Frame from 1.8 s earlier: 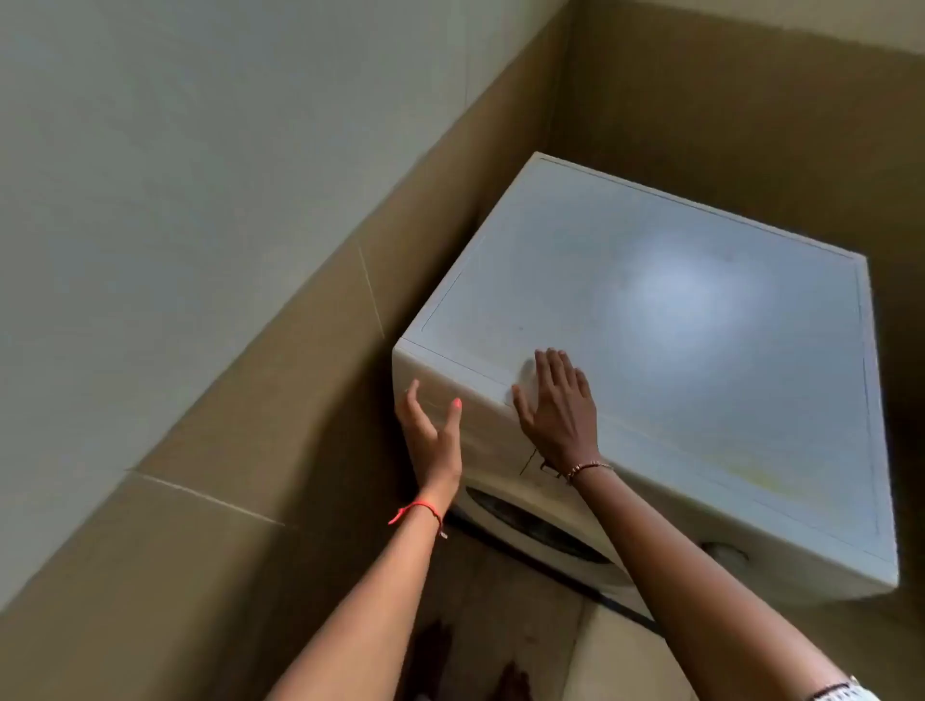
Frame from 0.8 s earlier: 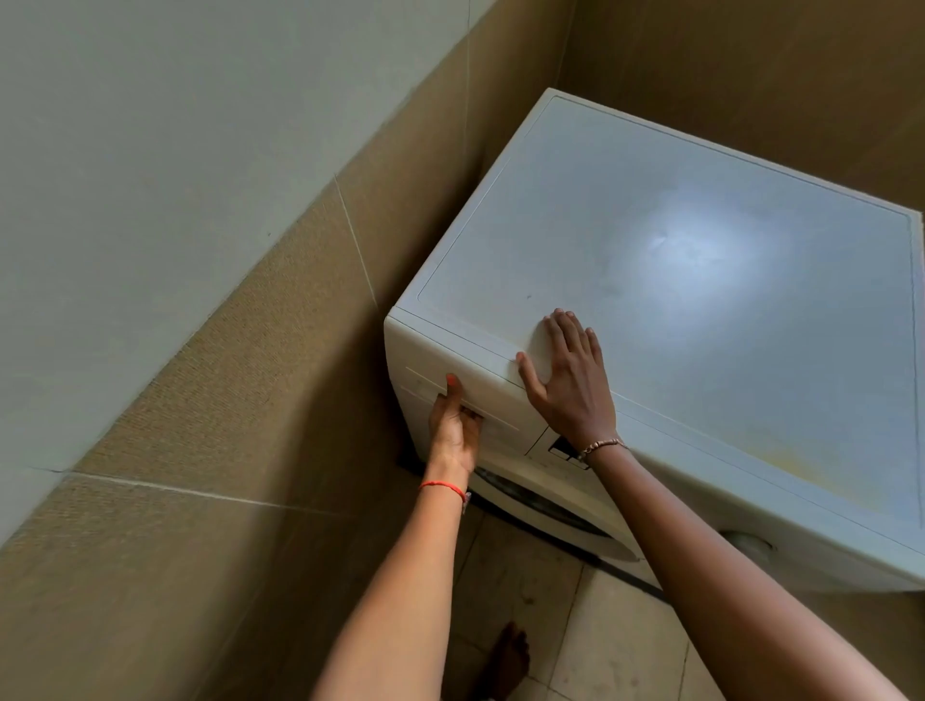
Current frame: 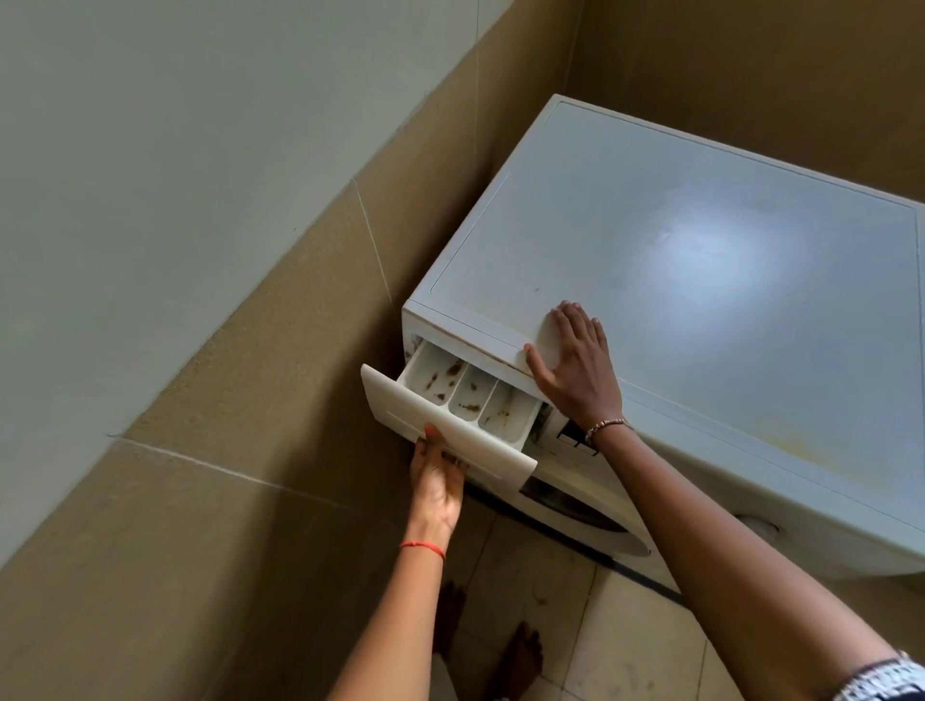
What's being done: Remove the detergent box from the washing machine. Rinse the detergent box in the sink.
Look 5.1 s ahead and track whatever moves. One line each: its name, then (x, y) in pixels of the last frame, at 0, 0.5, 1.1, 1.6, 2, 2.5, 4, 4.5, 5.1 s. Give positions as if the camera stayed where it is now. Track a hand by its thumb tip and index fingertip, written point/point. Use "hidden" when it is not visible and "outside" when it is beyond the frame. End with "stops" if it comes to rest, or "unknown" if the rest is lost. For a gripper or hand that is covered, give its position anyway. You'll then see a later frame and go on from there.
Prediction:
white detergent drawer with blue insert: (460, 405) (444, 429) (442, 432) (443, 430) (443, 427) (422, 476) hidden hidden hidden
left hand: (437, 430)/(438, 419) (409, 472)/(418, 452) (399, 479)/(417, 454) (420, 472)/(416, 451) (431, 466)/(418, 454) (385, 542)/(388, 503) unknown
right hand: (527, 344)/(557, 304) (529, 354)/(553, 313) (491, 438)/(482, 392) (503, 430)/(483, 382) (500, 432)/(482, 383) (466, 465)/(464, 410) unknown

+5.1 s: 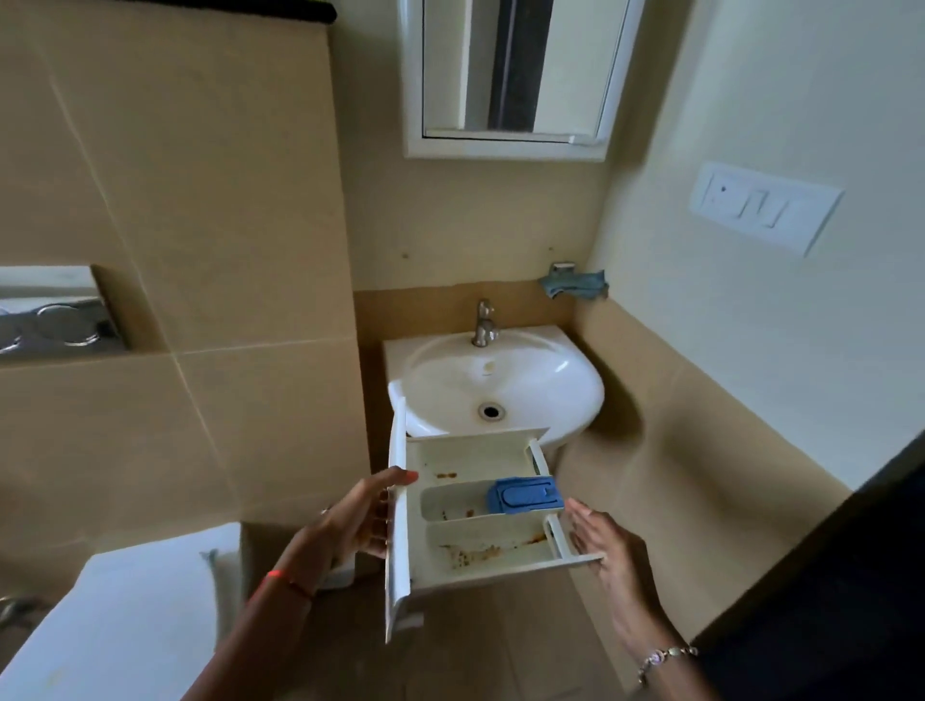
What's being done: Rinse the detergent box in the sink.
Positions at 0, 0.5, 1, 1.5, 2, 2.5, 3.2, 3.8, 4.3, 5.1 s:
white detergent drawer with blue insert: (474, 506) (504, 390) (514, 359) (506, 372) stops
left hand: (413, 484)/(419, 510) (465, 369)/(462, 395) (483, 343)/(479, 369) (479, 357)/(476, 378) (485, 358)/(484, 373) (488, 346)/(450, 360) (489, 355)/(467, 339) (485, 364)/(471, 342) stops
right hand: (575, 516)/(560, 502) (578, 389)/(566, 388) (570, 352)/(560, 353) (554, 370)/(546, 369) (554, 370)/(547, 368) (534, 324)/(534, 319) (483, 302)/(484, 303) (489, 305)/(489, 312) (490, 308)/(485, 304) (502, 339)/(498, 336)

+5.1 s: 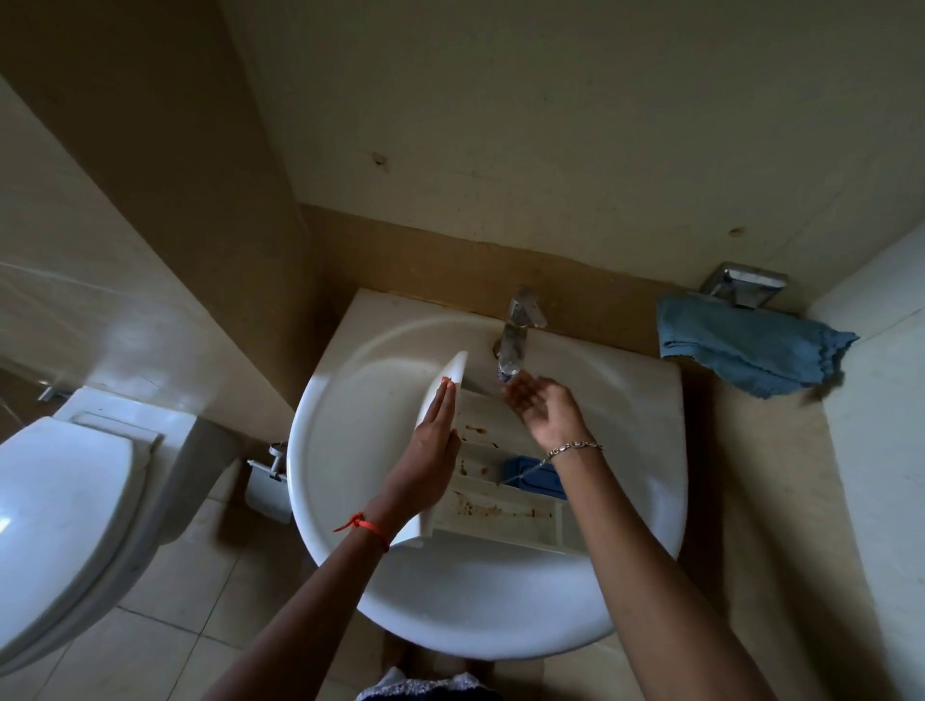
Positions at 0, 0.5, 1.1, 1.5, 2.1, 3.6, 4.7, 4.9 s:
left hand: (452, 433)/(451, 378) (448, 430)/(435, 395) (444, 427)/(433, 394) (443, 425)/(433, 393) (439, 425)/(428, 388) (435, 423)/(427, 392) (432, 425)/(423, 392) (428, 423)/(419, 390)
right hand: (531, 380)/(518, 375) (493, 385)/(490, 379) (513, 377)/(501, 372) (458, 424)/(466, 446) (473, 412)/(465, 443) (504, 384)/(493, 374) (513, 389)/(496, 387) (516, 389)/(494, 384)

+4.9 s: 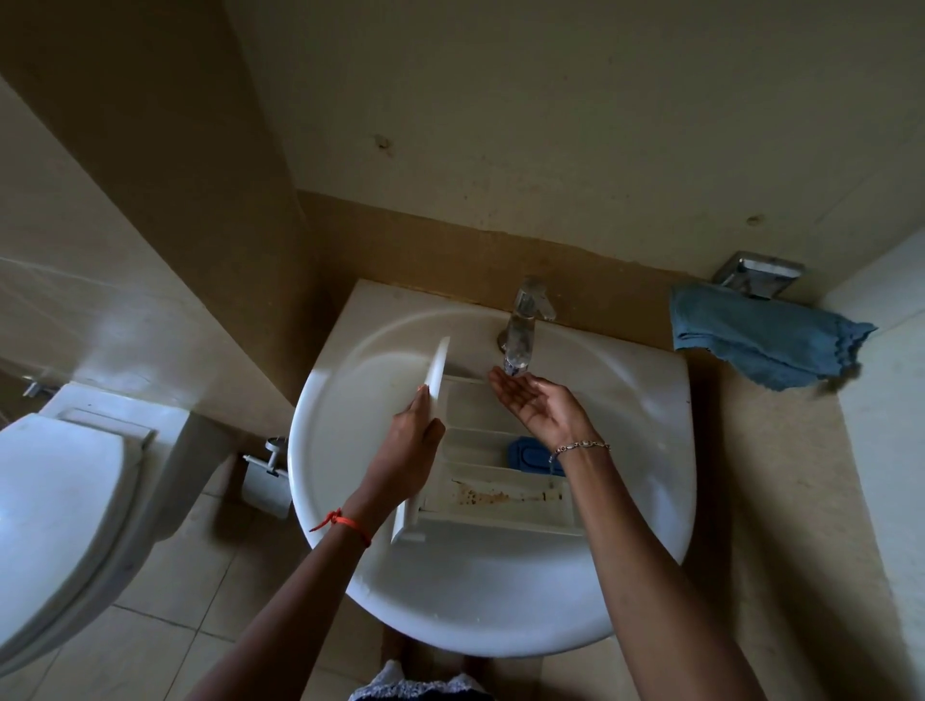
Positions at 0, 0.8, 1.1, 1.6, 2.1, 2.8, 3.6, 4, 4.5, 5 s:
right hand: (523, 382)/(500, 377) (480, 466)/(476, 459) (461, 462)/(452, 465) (521, 378)/(500, 382) (501, 374)/(498, 360) (517, 400)/(503, 411) (476, 442)/(459, 460) (534, 377)/(515, 383) (507, 426)/(497, 430) (503, 501)/(511, 506)

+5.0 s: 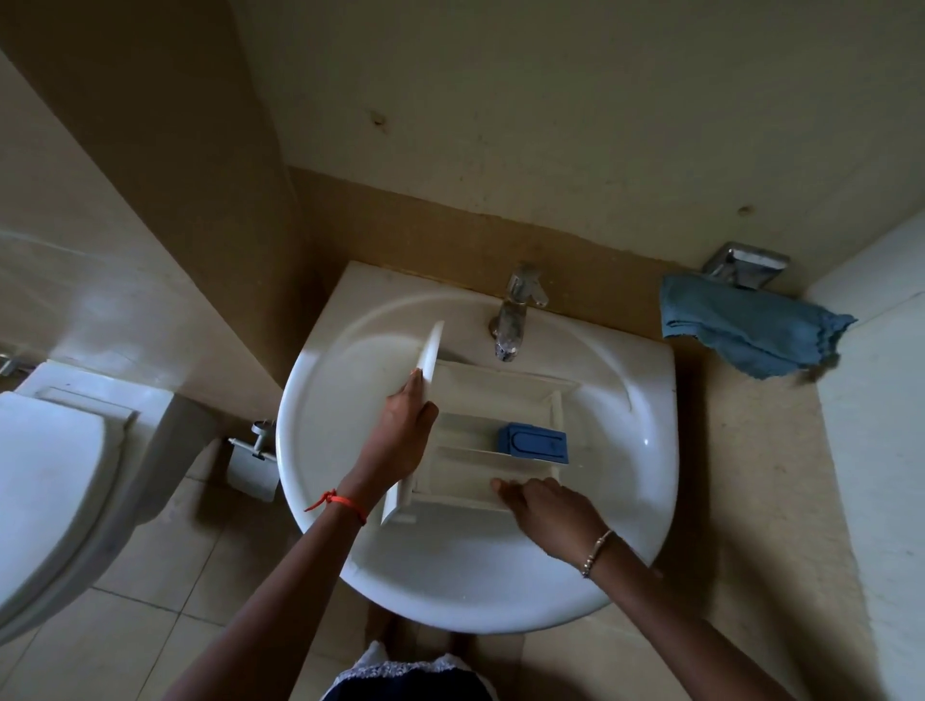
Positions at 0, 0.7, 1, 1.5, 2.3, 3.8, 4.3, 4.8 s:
left hand: (427, 399)/(420, 376) (428, 399)/(420, 377) (428, 401)/(421, 370) (429, 399)/(420, 365) (428, 401)/(421, 375) (430, 396)/(417, 382) (442, 406)/(424, 405) (433, 411)/(426, 427)
right hand: (492, 484)/(499, 489) (478, 498)/(493, 513) (522, 388)/(504, 406) (493, 350)/(489, 338) (518, 402)/(499, 417) (548, 404)/(537, 418) (497, 354)/(486, 340) (514, 368)/(500, 354)

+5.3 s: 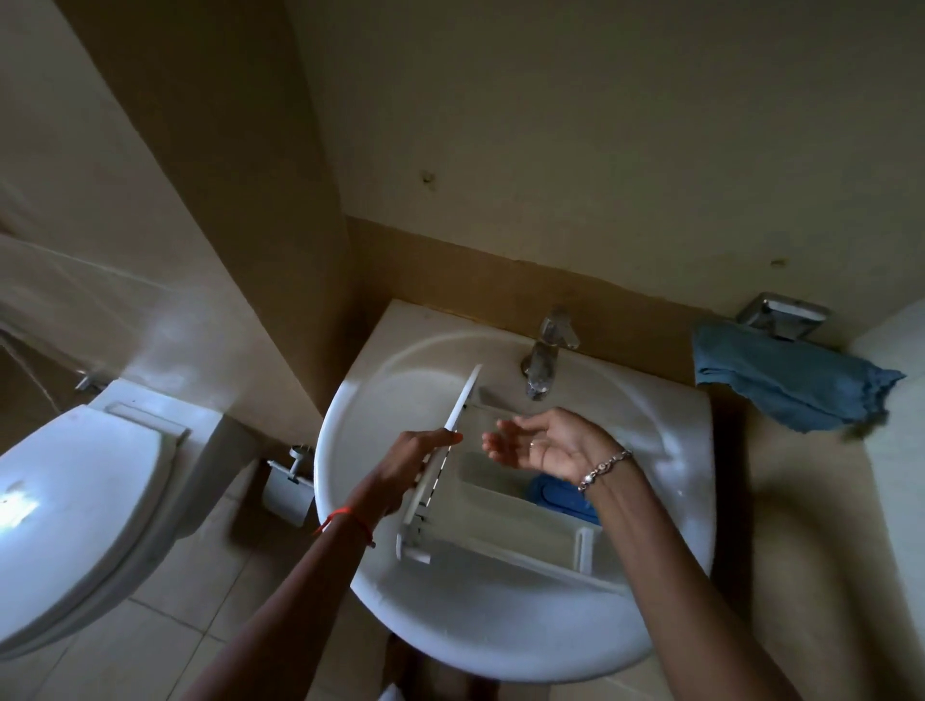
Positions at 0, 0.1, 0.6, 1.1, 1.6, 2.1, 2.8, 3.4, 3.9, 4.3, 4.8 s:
white detergent drawer with blue insert: (504, 490) (503, 495) (504, 479) (503, 478) (503, 486) (508, 486) (486, 489) (509, 472) (511, 464) stops
left hand: (458, 434)/(462, 448) (457, 433)/(458, 450) (450, 432)/(454, 446) (456, 433)/(454, 446) (466, 440)/(469, 453) (455, 447)/(453, 458) (468, 489)/(452, 387) (406, 526)/(422, 419) (414, 514)/(426, 419) stops
right hand: (512, 430)/(499, 431) (472, 455)/(454, 463) (550, 408)/(537, 400) (542, 409)/(538, 392) (493, 412)/(483, 408) (606, 444)/(605, 447) (570, 512)/(564, 512) (613, 542)/(606, 509) (593, 411)/(586, 431) (532, 392)/(523, 383) (560, 411)/(566, 394)

